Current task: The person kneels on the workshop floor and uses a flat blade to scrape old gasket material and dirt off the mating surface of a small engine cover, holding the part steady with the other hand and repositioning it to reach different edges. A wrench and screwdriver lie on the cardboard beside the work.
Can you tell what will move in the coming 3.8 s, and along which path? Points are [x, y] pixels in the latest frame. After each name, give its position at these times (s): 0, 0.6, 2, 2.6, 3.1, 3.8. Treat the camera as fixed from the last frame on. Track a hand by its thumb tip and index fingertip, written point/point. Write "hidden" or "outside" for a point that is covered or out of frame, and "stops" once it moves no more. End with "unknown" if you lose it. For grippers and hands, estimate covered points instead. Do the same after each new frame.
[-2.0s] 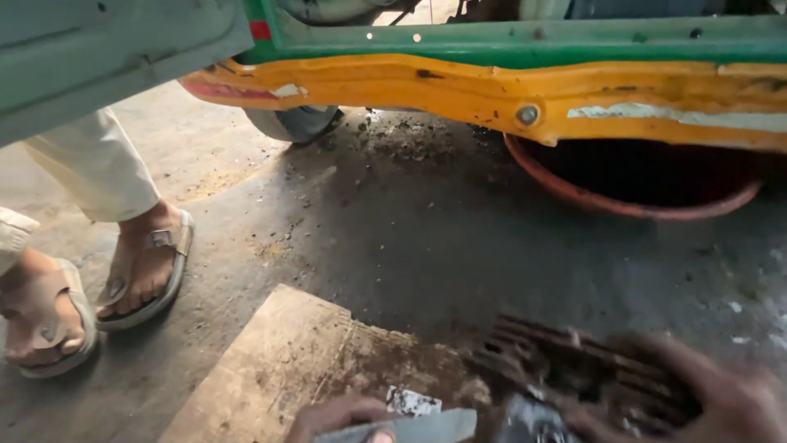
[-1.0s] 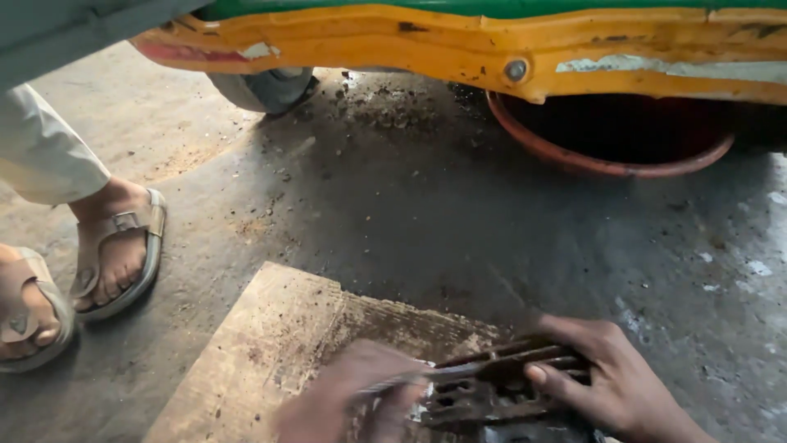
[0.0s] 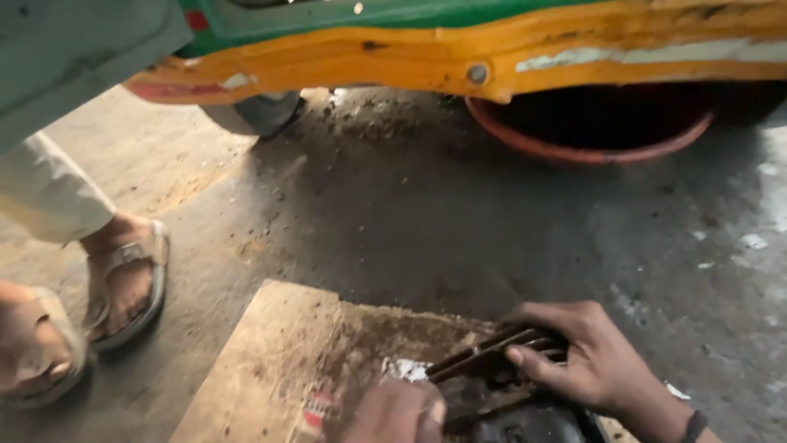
dark finned metal engine cylinder head: [507, 394] [510, 390] [523, 395] [516, 377] [513, 388] [508, 396]
flat metal scraper blade: [433, 409] [445, 390] [482, 428] [457, 390] [413, 367] [427, 401]
left hand: [420, 392]/[416, 382] [437, 400]/[436, 408] [466, 423]/[461, 403] [458, 407]/[461, 385] [412, 382]/[408, 349] [433, 390]/[434, 379]

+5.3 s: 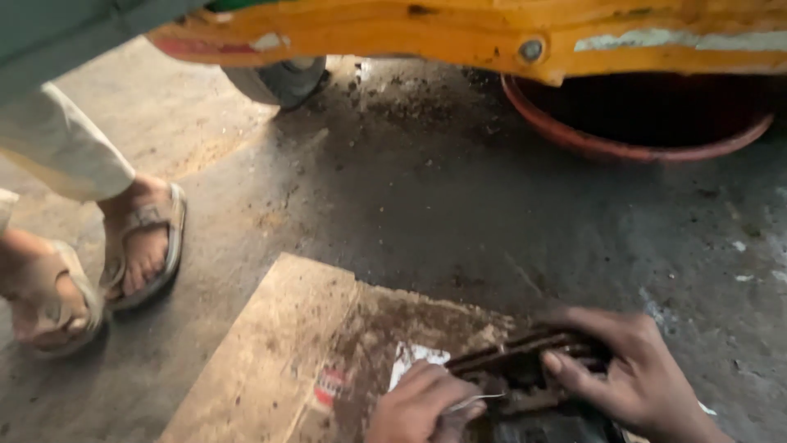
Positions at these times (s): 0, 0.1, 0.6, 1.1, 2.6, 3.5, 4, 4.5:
dark finned metal engine cylinder head: [531, 396] [519, 388] [532, 391] [520, 396] [527, 399] [522, 382] [529, 393] [520, 417]
flat metal scraper blade: [470, 402] [431, 371] [485, 382] hidden [475, 426] hidden hidden [382, 431]
left hand: [470, 402]/[466, 390] [450, 387]/[448, 374] [474, 407]/[482, 385] [446, 391]/[453, 368] [473, 410]/[476, 383] [327, 418]/[331, 393] unknown
right hand: [545, 360]/[539, 324] [546, 358]/[539, 328] [535, 358]/[529, 326] [528, 358]/[525, 318] [522, 362]/[520, 323] [541, 304]/[549, 309] [538, 311]/[543, 325] [519, 342]/[524, 334]

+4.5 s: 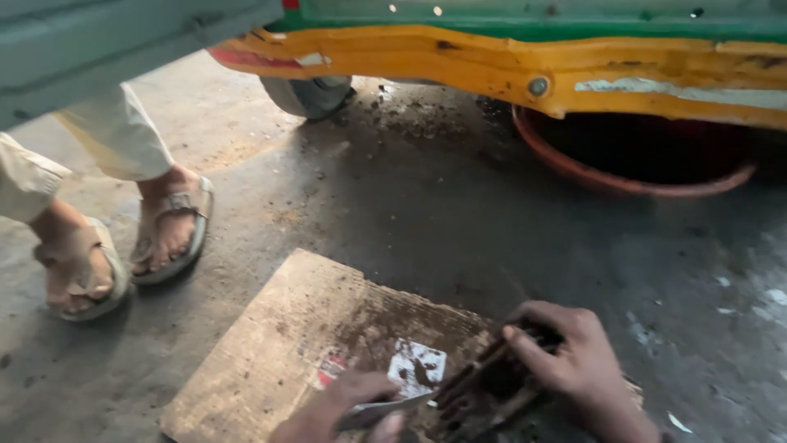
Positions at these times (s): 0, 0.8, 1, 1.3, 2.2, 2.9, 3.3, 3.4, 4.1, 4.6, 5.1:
dark finned metal engine cylinder head: [510, 400] [507, 392] [504, 394] [505, 396] [494, 395] [497, 391] [493, 390] [494, 395] [488, 394] [489, 393] [495, 386]
flat metal scraper blade: [387, 407] [459, 420] [448, 400] [441, 416] [441, 424] [448, 403] [461, 404] [455, 400] [411, 375] [427, 396] [437, 401]
left hand: [406, 414]/[400, 390] [449, 421]/[461, 405] [456, 404]/[452, 398] [458, 396]/[451, 392] [448, 424]/[447, 415] [456, 430]/[456, 429] [458, 421]/[454, 406] [451, 407]/[451, 395] [426, 382]/[426, 373] [432, 380]/[432, 371] [443, 397]/[447, 386]
right hand: [512, 334]/[516, 329] [507, 332]/[510, 324] [506, 332]/[512, 322] [503, 334]/[509, 321] [492, 332]/[501, 320] [494, 331]/[508, 314] [492, 331]/[507, 309] [490, 334]/[501, 313] [483, 328]/[496, 314] [484, 328]/[494, 314] [489, 325]/[500, 313]

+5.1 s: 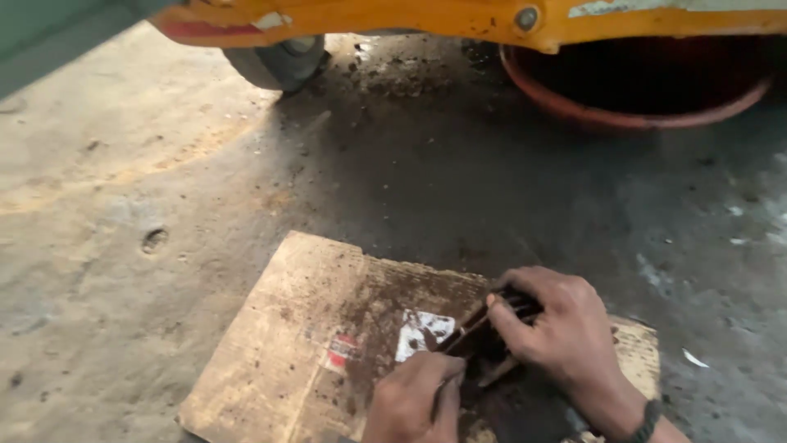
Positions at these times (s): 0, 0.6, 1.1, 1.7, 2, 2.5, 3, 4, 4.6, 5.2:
dark finned metal engine cylinder head: [504, 367] [509, 368] [517, 366] [538, 364] [541, 352] [520, 359] [514, 366] [514, 373] [508, 356] [502, 356]
flat metal scraper blade: [443, 388] [463, 368] [421, 353] [404, 371] [394, 418] [436, 388] [445, 380] [409, 378] [341, 333] [359, 343]
left hand: [449, 382]/[452, 370] [458, 386]/[460, 374] [439, 360]/[443, 353] [421, 373]/[426, 359] [406, 413]/[401, 395] [440, 387]/[440, 373] [440, 384]/[440, 369] [429, 369]/[425, 365] [351, 338]/[333, 322] [368, 341]/[353, 321]
right hand: [493, 303]/[505, 288] [500, 295]/[506, 290] [515, 288]/[511, 291] [549, 279]/[543, 291] [556, 271]/[546, 285] [538, 280]/[536, 286] [525, 293]/[526, 290] [528, 283]/[528, 285] [536, 262]/[533, 267] [511, 267]/[518, 267]

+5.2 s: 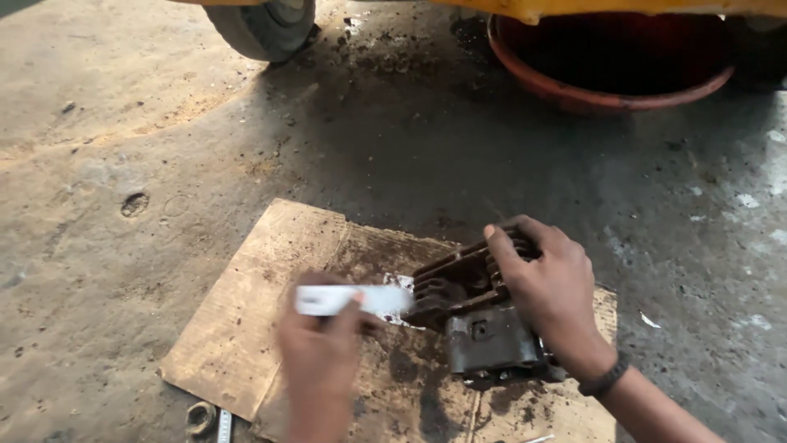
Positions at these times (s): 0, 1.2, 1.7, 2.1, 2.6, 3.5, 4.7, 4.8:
dark finned metal engine cylinder head: [487, 313] [492, 307] [484, 317] [489, 314] [483, 311] [503, 313] [490, 299] [495, 300]
flat metal scraper blade: [354, 300] [339, 280] [311, 268] [374, 291] [403, 303] [374, 301] [412, 298] [398, 277]
left hand: [362, 298]/[349, 280] [352, 280]/[344, 263] [331, 262]/[329, 256] [382, 290]/[384, 278] [416, 305]/[418, 297] [392, 298]/[397, 290] [420, 297]/[414, 283] [412, 294]/[409, 288]
right hand: [498, 229]/[504, 232] [475, 265]/[500, 250] [479, 276]/[516, 243] [477, 272]/[513, 243] [482, 277]/[519, 246] [516, 273]/[546, 256] [434, 231]/[440, 230] [432, 232]/[439, 230]

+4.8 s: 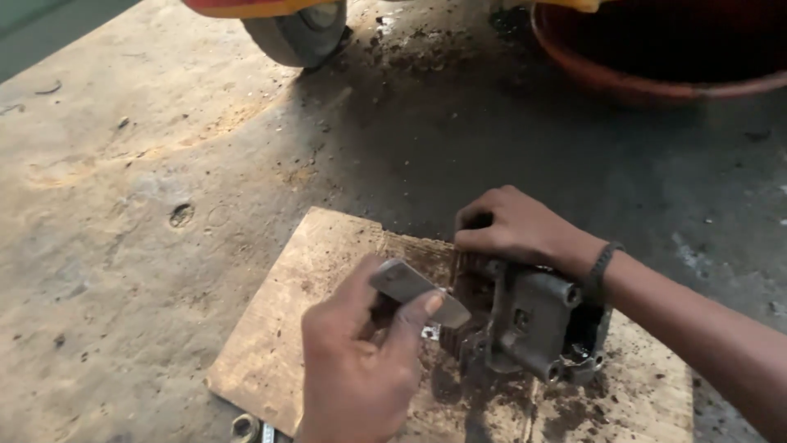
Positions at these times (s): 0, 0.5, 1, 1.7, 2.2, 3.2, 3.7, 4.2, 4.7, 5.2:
dark finned metal engine cylinder head: [526, 313] [514, 316] [515, 309] [505, 303] [509, 308] [508, 304] [517, 304] [511, 301] [522, 294] [517, 299]
flat metal scraper blade: [419, 293] [429, 326] [426, 303] [392, 293] [427, 327] [406, 318] [430, 312] [423, 313] [411, 291] [410, 308]
left hand: [434, 312]/[432, 305] [439, 329]/[426, 304] [426, 314]/[422, 284] [411, 303]/[409, 298] [434, 336]/[431, 326] [421, 321]/[415, 297] [422, 317]/[422, 293] [424, 310]/[428, 297] [416, 313]/[419, 303] [412, 322]/[418, 313]
right hand: [456, 241]/[464, 237] [448, 245]/[454, 228] [447, 230]/[453, 222] [453, 230]/[460, 221] [452, 238]/[460, 236] [449, 226]/[459, 215] [457, 226]/[467, 219] [454, 220]/[466, 216] [460, 215]/[471, 220] [465, 214]/[473, 214]

